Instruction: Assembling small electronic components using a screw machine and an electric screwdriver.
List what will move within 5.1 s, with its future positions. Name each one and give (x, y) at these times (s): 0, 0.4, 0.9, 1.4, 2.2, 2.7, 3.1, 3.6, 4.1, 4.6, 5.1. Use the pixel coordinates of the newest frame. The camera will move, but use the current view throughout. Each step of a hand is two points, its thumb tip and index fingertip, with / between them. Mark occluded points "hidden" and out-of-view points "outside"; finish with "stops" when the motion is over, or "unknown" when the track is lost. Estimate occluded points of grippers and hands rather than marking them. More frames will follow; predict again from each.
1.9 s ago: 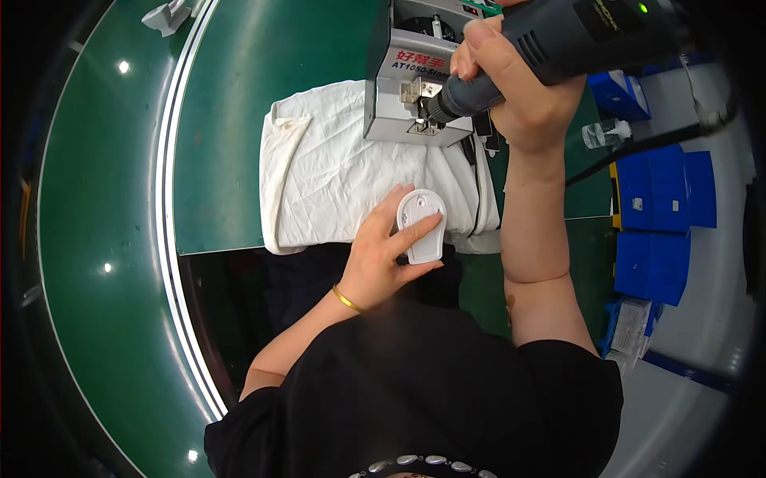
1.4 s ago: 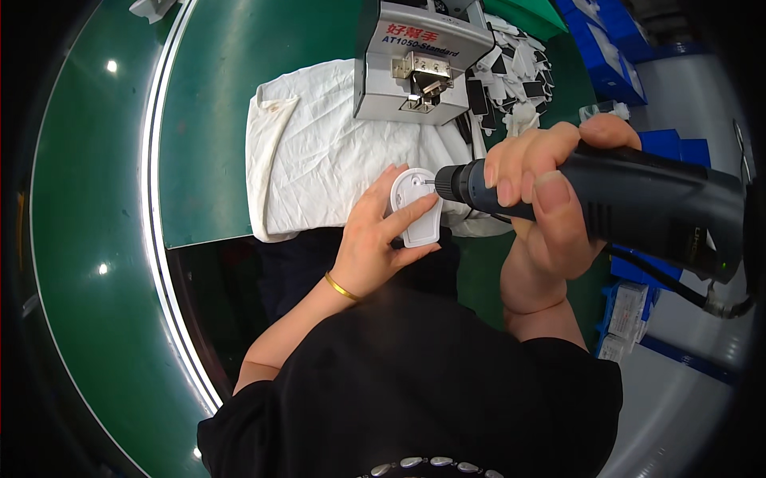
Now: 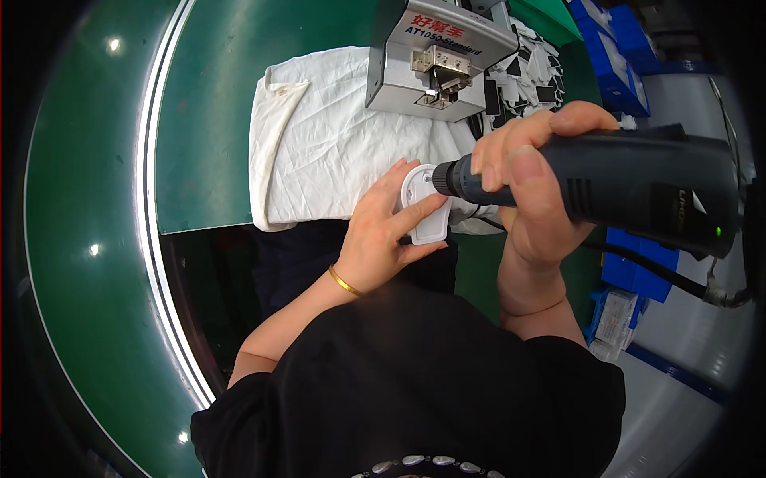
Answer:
dark electric screwdriver: (592, 182) (603, 145) (571, 116) (567, 123) (569, 130) stops
white toilet-shaped plastic unit: (425, 206) (420, 203) (419, 205) (454, 196) (150, 98) (106, 89) stops
white toilet-shaped plastic unit: hidden hidden hidden hidden outside outside (194, 451) (339, 187) (440, 177) (410, 159) (412, 172)
white battery cover: hidden hidden hidden hidden hidden hidden hidden hidden hidden (509, 88) (440, 174)
left hand: (432, 243)/(443, 198) (418, 234)/(425, 187) (404, 236)/(389, 152) (416, 212)/(388, 128) (163, 119)/(134, 107) (104, 206)/(79, 227) (191, 441)/(187, 453) (240, 182)/(280, 165) (439, 229)/(446, 130) (433, 213)/(406, 105) (433, 221)/(428, 113)
right hand: (512, 152)/(555, 88) (466, 146)/(511, 83) (555, 91)/(566, 97) (558, 109)/(575, 108) (364, 163)/(370, 112) (367, 153)/(361, 128) (363, 165)/(353, 144) (331, 268)/(340, 184) (473, 125)/(470, 111) (524, 105)/(525, 88) (452, 167)/(449, 127)

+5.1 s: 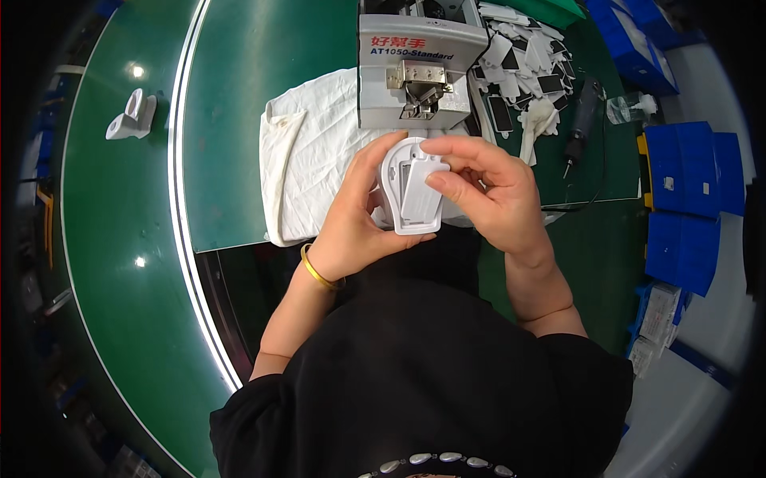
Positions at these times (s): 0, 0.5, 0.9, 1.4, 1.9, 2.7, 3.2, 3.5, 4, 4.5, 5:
dark electric screwdriver: (582, 119) (582, 119) (582, 119) (582, 119) (596, 123) (508, 10) (569, 154) (559, 204) (549, 189) (547, 191) (608, 105)
white toilet-shaped plastic unit: (409, 186) (419, 200) (415, 196) (427, 206) (424, 213) (423, 216) (424, 215) (424, 215) (423, 215) (420, 217) (413, 213)
white battery cover: (423, 191) (423, 207) (418, 210) (425, 211) (425, 217) (428, 223) (431, 223) (433, 226) (435, 226) (435, 228) (424, 218)
left hand: (426, 234)/(405, 132) (435, 248)/(418, 146) (425, 221)/(395, 140) (441, 255)/(409, 152) (429, 243)/(429, 183) (428, 246)/(444, 208) (430, 246)/(443, 205) (429, 249)/(443, 206) (431, 246)/(443, 207) (430, 249)/(444, 207) (431, 242)/(433, 191)
right hand: (435, 182)/(427, 143) (434, 187)/(421, 170) (428, 193)/(436, 123) (437, 189)/(438, 129) (595, 106)/(587, 103) outside (523, 130)/(553, 36) (506, 199)/(552, 86) (485, 179)/(522, 72) (476, 180)/(509, 84) (601, 65)/(609, 62)

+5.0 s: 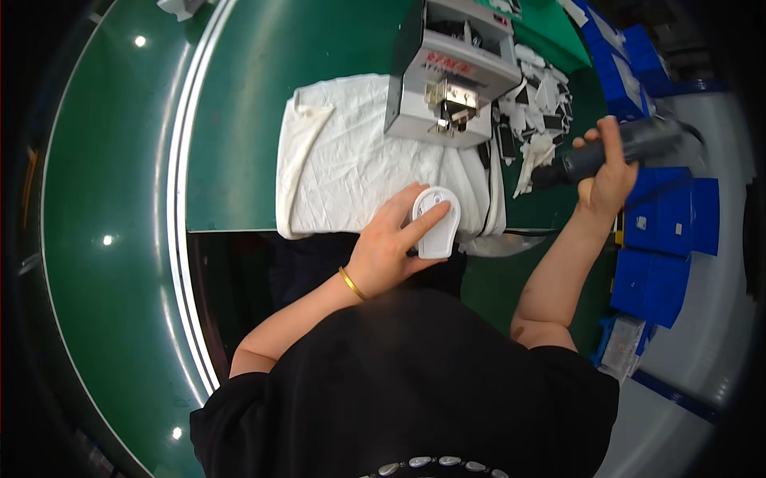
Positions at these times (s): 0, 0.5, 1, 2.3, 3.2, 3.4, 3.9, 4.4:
dark electric screwdriver: (604, 153) (560, 157) (574, 158) stops
white toilet-shaped plastic unit: (434, 222) (437, 223) (412, 169) (172, 53) stops
white toilet-shaped plastic unit: hidden hidden hidden outside outside outside (389, 152) (440, 236)
left hand: (434, 254)/(449, 207) (427, 237)/(401, 154) (355, 158)/(418, 144) (171, 122)/(138, 128) (215, 469)/outside (157, 430)/(160, 434) (375, 192)/(382, 164) (441, 285)/(477, 198)
right hand: (606, 120)/(612, 118) (559, 141)/(562, 139) (466, 176)/(496, 133) (371, 176)/(367, 145) (356, 152)/(347, 126) (348, 165)/(339, 139) (390, 213)/(435, 154) (452, 217)/(439, 196)

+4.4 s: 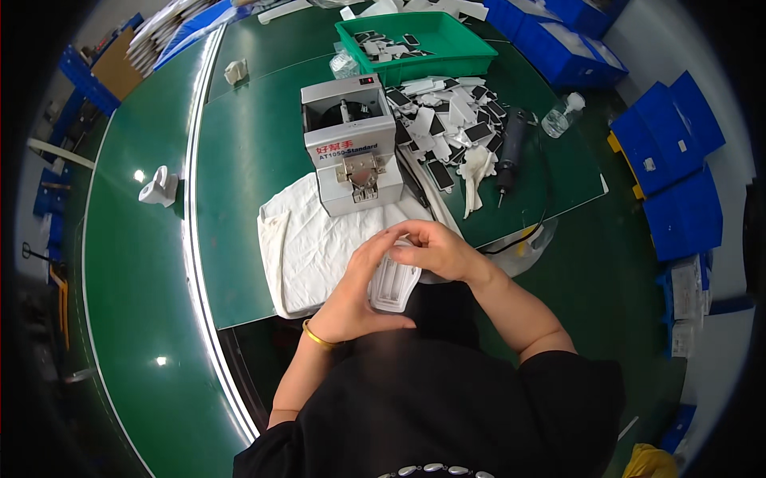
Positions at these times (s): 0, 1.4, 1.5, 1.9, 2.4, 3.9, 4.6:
white toilet-shaped plastic unit: (393, 277) (379, 270) (378, 272) (380, 296) (377, 285) (378, 279) (401, 297)
white battery cover: hidden (390, 233) (396, 225) (426, 218) (416, 224) (392, 226) (392, 226)
small off-white rag: (475, 171) (475, 171) (475, 171) (475, 171) (475, 171) (475, 165) (416, 253)
left hand: (409, 318)/(397, 235) (406, 310)/(329, 225) (405, 313)/(327, 226) (398, 345)/(329, 240) (401, 328)/(327, 237) (405, 316)/(334, 237) (412, 339)/(377, 243)
right hand: (392, 259)/(384, 244) (404, 226)/(401, 206) (414, 211)/(412, 193) (450, 195)/(448, 181) (435, 203)/(434, 190) (467, 182)/(477, 169) (428, 255)/(431, 251)

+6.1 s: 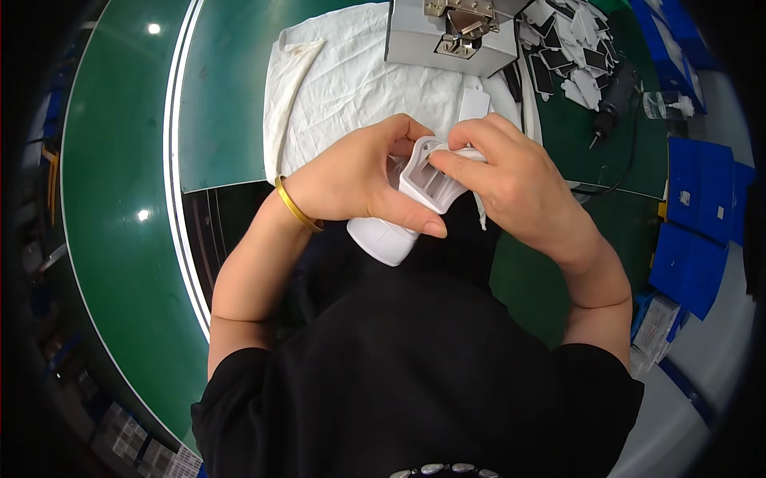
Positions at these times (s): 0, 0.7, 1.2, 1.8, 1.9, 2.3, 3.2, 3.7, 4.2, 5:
white toilet-shaped plastic unit: (421, 189) (422, 186) (433, 193) (434, 179) (438, 177) (431, 176) (441, 179) (436, 178) (443, 181) (424, 170)
small off-white rag: (472, 167) (474, 195) (466, 174) (453, 182) (469, 167) (470, 172) (472, 155) (434, 174) (462, 171) (571, 102)
left hand: (437, 233)/(430, 151) (424, 255)/(419, 107) (444, 252)/(420, 94) (446, 216)/(423, 92) (445, 219)/(411, 88) (452, 255)/(376, 80) (461, 236)/(394, 88) (462, 236)/(397, 89) (460, 257)/(391, 86) (448, 232)/(373, 90)
right hand: (473, 172)/(445, 158) (478, 160)/(470, 148) (456, 162)/(454, 149) (449, 160)/(460, 156) (466, 149)/(480, 148) (473, 158)/(487, 149) (470, 146)/(489, 146) (446, 168)/(459, 159) (474, 160)/(494, 157) (594, 90)/(608, 86)

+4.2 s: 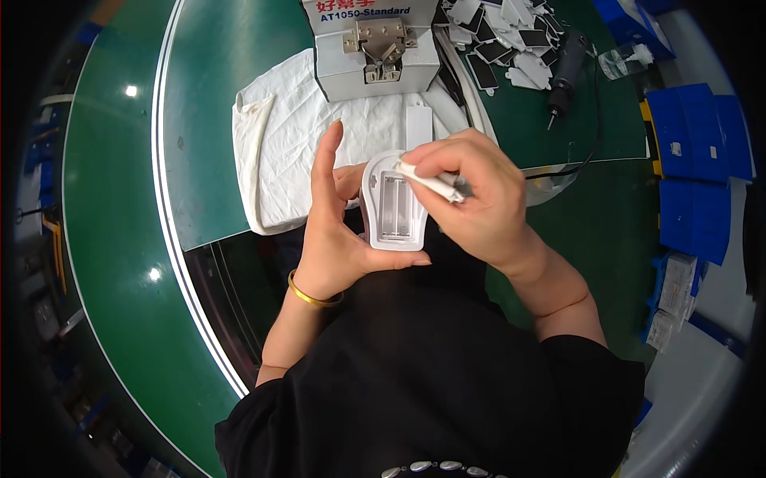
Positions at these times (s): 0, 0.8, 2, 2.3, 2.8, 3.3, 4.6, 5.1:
dark electric screwdriver: (566, 74) (566, 74) (566, 74) (566, 74) (566, 74) (566, 74) outside outside
white toilet-shaped plastic unit: (394, 201) (377, 195) (392, 192) (388, 192) (396, 199) (403, 202) (408, 183) (411, 183)
white battery cover: (418, 125) (418, 125) (419, 150) (398, 201) (401, 206) (408, 219) (410, 193) (414, 192)
small off-white rag: (432, 183) (529, 86) (542, 86) stops
left hand: (428, 267)/(331, 126) (414, 246)/(316, 134) (419, 235)/(343, 136) (419, 232)/(345, 134) (420, 238)/(359, 146) (396, 213)/(358, 141) (408, 219)/(425, 171) (421, 220)/(425, 169)
right hand: (419, 174)/(432, 168) (535, 69)/(548, 60) (421, 160)/(410, 108) (401, 195)/(383, 164) (406, 184)/(399, 138) (407, 194)/(399, 148) outside outside

